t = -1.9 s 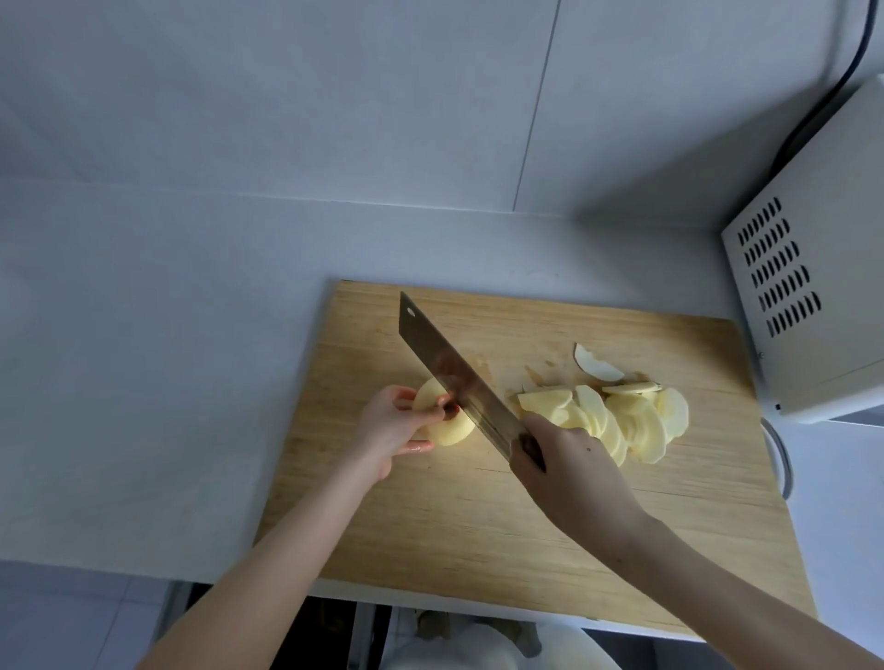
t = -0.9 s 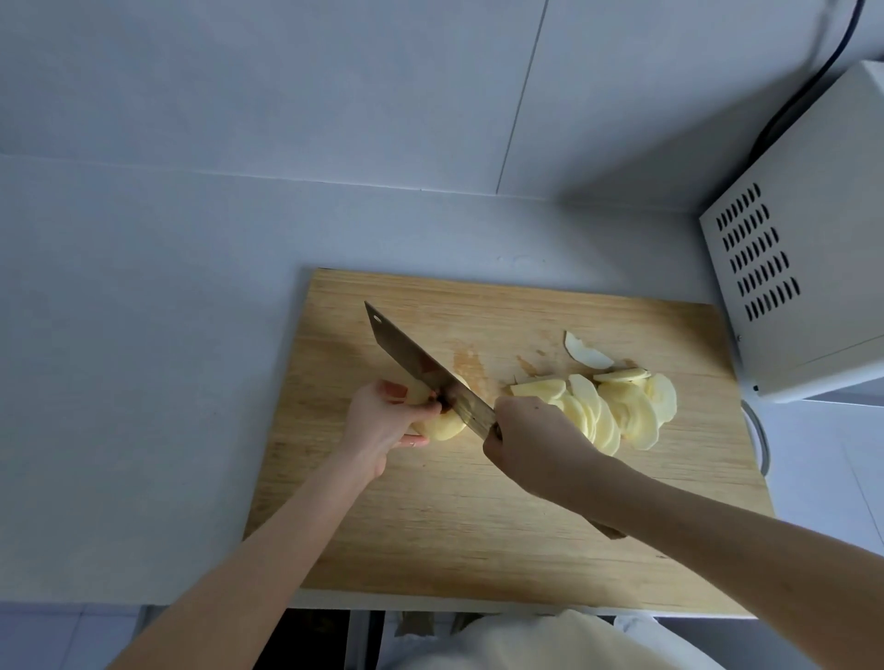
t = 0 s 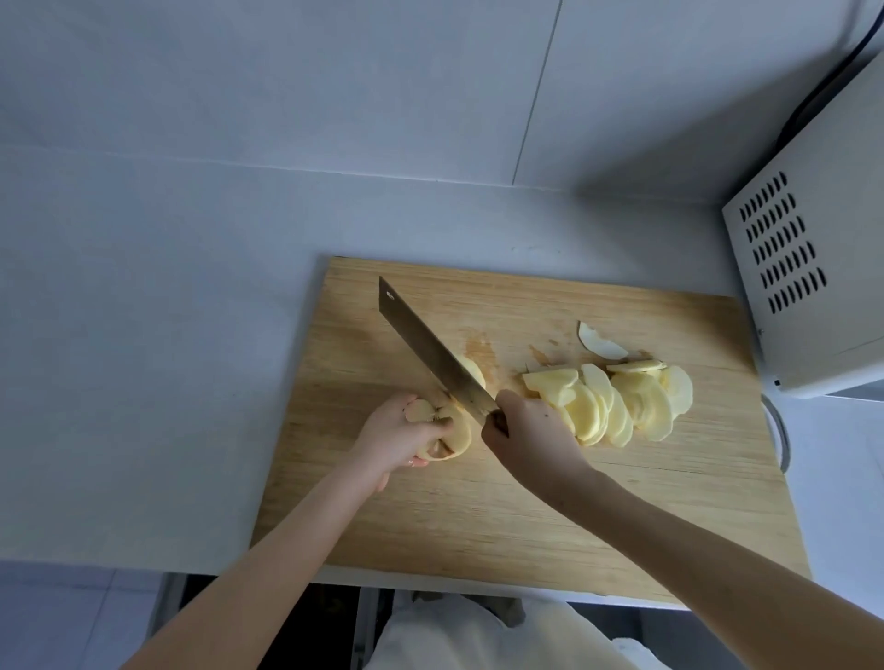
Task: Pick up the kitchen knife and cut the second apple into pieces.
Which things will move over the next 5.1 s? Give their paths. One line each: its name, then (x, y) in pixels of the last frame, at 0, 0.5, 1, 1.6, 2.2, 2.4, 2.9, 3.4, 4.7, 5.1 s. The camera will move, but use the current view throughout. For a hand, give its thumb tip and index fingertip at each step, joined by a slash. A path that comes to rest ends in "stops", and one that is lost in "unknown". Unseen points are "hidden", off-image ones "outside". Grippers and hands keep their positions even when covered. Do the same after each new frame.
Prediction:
cleaver with wooden handle: (456, 377) (520, 394) (532, 391) (537, 378) (545, 363) (540, 351) (564, 353) (589, 349) (515, 369) (503, 371)
peeled apple half: (438, 430) (434, 414) (432, 390) (443, 377) (449, 365) (449, 356) (476, 350) (499, 349) (476, 333) (482, 342)
left hand: (456, 425)/(439, 399) (457, 415)/(437, 393) (456, 372)/(451, 358) (472, 349)/(468, 351) (479, 338)/(476, 341) (475, 331)/(467, 332) (474, 302)/(500, 324) (519, 326)/(530, 321) (477, 347)/(487, 322) (489, 329)/(503, 319)
right hand: (494, 417)/(505, 434) (534, 444)/(537, 457) (542, 440)/(550, 456) (541, 430)/(550, 456) (549, 415)/(566, 442) (540, 410)/(548, 430) (566, 404)/(605, 443) (599, 385)/(638, 416) (595, 433)/(617, 450) (581, 434)/(598, 446)

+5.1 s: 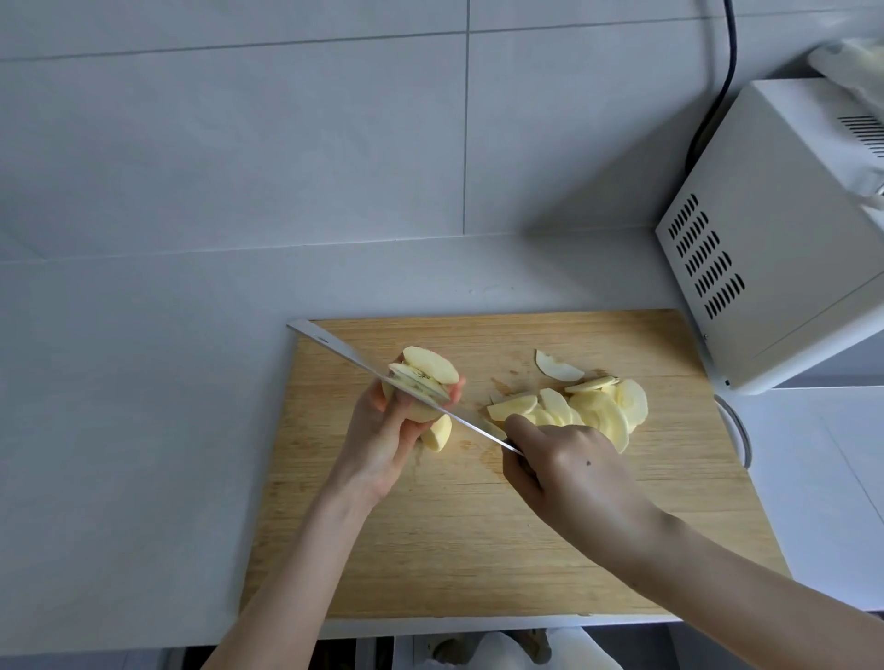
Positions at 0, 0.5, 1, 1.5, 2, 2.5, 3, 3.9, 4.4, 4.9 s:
cleaver with wooden handle: (439, 406) (440, 392) (440, 389) (450, 379) (450, 375) (457, 367) (516, 338) (515, 367) (507, 370) (443, 437)
peeled apple half: (421, 383) (421, 372) (435, 362) (443, 356) (444, 349) (451, 342) (438, 348) (439, 349) (427, 351) (357, 449)
left hand: (423, 371)/(440, 359) (421, 379)/(434, 349) (424, 367)/(452, 351) (446, 378)/(444, 340) (451, 368)/(446, 347) (455, 358)/(451, 335) (429, 370)/(443, 348) (454, 351)/(455, 339) (457, 355)/(449, 344) (398, 434)/(385, 430)
right hand: (516, 454)/(528, 463) (507, 446)/(526, 455) (510, 449)/(526, 448) (511, 442)/(530, 442) (507, 441)/(525, 437) (513, 431)/(536, 441) (543, 388)/(559, 412) (528, 413)/(566, 446) (519, 411)/(560, 439) (462, 479)/(468, 489)

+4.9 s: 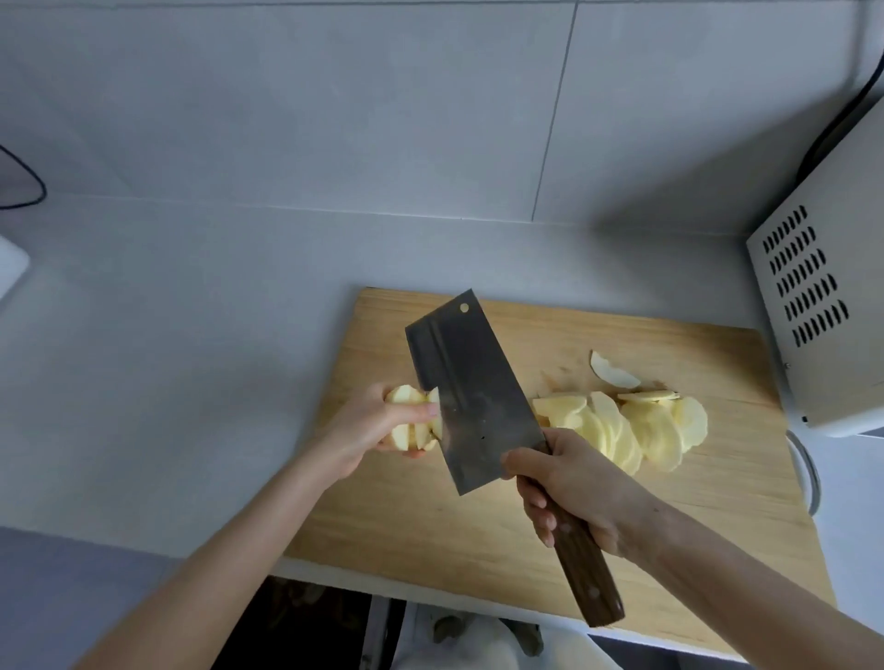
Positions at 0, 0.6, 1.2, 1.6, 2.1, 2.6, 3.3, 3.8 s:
cleaver with wooden handle: (489, 421) (343, 547) (435, 466) (564, 416) (594, 424) (597, 396) (595, 397) (591, 388)
peeled apple half: (413, 417) (206, 647) (243, 611) (407, 478) (435, 442) stops
peeled apple half: (475, 411) (475, 411) (475, 411) (475, 411) (474, 407) (511, 392) (520, 388) (519, 384)
left hand: (442, 411)/(429, 405) (301, 567)/(279, 578) (329, 510)/(351, 481) (430, 464)/(434, 404) (470, 424)/(499, 380) (534, 385)/(538, 379) (549, 380)/(545, 377) (547, 372)/(542, 365)
right hand: (503, 467)/(508, 478) (370, 582)/(385, 583) (454, 512)/(462, 522) (582, 465)/(578, 474) (601, 473)/(605, 484) (602, 451)/(607, 465) (597, 446)/(602, 463) (588, 444)/(594, 466)

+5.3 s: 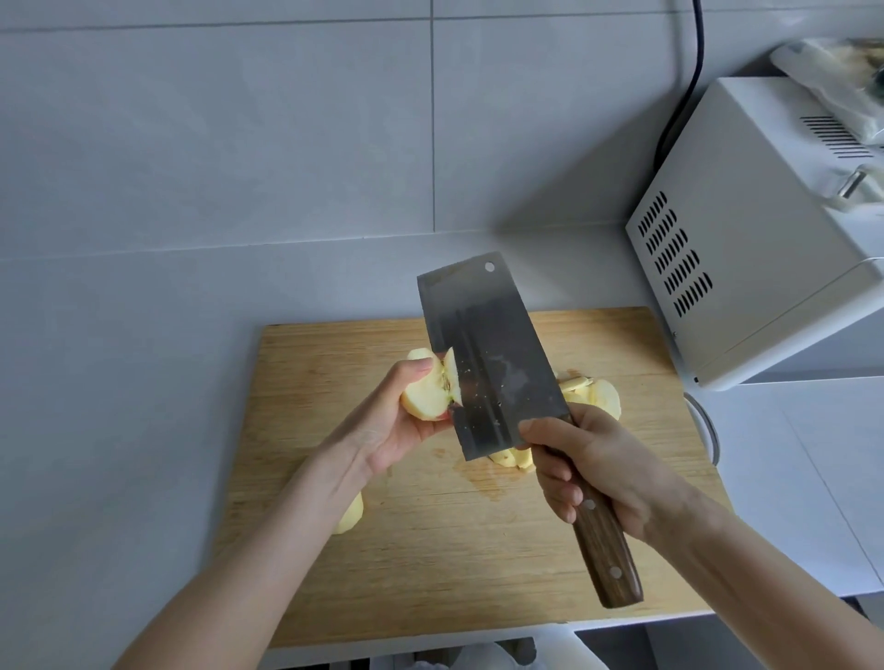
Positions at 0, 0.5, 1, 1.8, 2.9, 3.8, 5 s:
cleaver with wooden handle: (507, 391) (583, 344) (469, 379) (455, 391) (488, 369) (531, 385) (408, 420)
peeled apple half: (430, 384) (404, 392) (428, 375) (437, 374) (420, 386) (396, 390) (361, 441)
apple core wedge: hidden hidden hidden hidden (454, 406) (441, 439) outside
left hand: (452, 380)/(454, 360) (410, 368)/(422, 363) (439, 391)/(451, 351) (458, 404)/(455, 355) (449, 411)/(442, 362) (399, 407)/(409, 361) outside
right hand: (514, 428)/(526, 444) (585, 378)/(606, 395) (516, 440)/(536, 470) (505, 468)/(526, 465) (531, 428)/(542, 456) (554, 430)/(552, 448) (448, 453)/(457, 474)

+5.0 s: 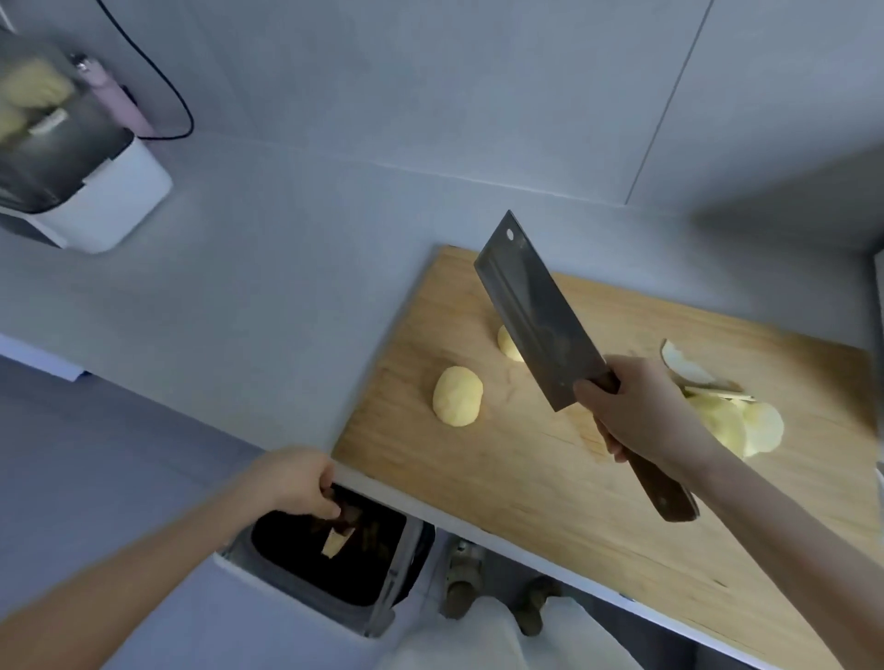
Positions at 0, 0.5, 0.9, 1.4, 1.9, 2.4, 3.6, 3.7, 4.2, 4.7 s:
cleaver with wooden handle: (558, 341) (622, 365) (621, 385) (602, 395) (605, 395) (594, 392) (583, 393) (585, 392) (587, 394) (598, 395)
peeled apple half: (511, 343) (535, 326) (579, 402) (580, 408) (581, 409) (580, 407) (575, 410) stops
left hand: (341, 508)/(328, 488) (549, 362)/(529, 319) (579, 438)/(574, 388) (541, 438)/(569, 420) (534, 443)/(568, 424) (537, 438)/(569, 424) (534, 437)/(567, 425) (538, 435)/(568, 425) (534, 437)/(568, 423) (532, 440)/(564, 425)
right hand: (584, 383)/(586, 404) (641, 407)/(640, 427) (643, 437)/(653, 458) (642, 445)/(642, 459) (641, 444)/(647, 457) (623, 437)/(626, 450) (618, 437)/(619, 448) (617, 436)/(621, 450) (623, 438)/(626, 450) (635, 447)/(643, 467)

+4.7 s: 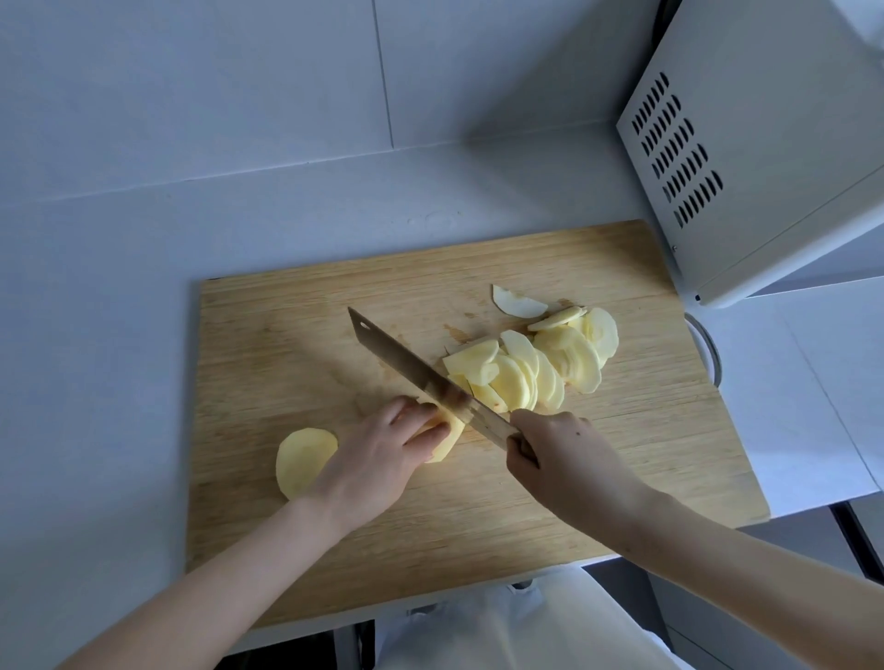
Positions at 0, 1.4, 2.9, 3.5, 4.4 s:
cleaver with wooden handle: (454, 398) (438, 402) (444, 401) (429, 399) (439, 404)
left hand: (416, 465)/(439, 433) (422, 457)/(442, 430) (430, 456)/(409, 422) (432, 455)/(412, 425) (432, 459)/(412, 429)
right hand: (512, 434)/(528, 455) (489, 434)/(499, 450) (499, 437)/(515, 453) (481, 433)/(492, 449) (493, 442)/(506, 464)

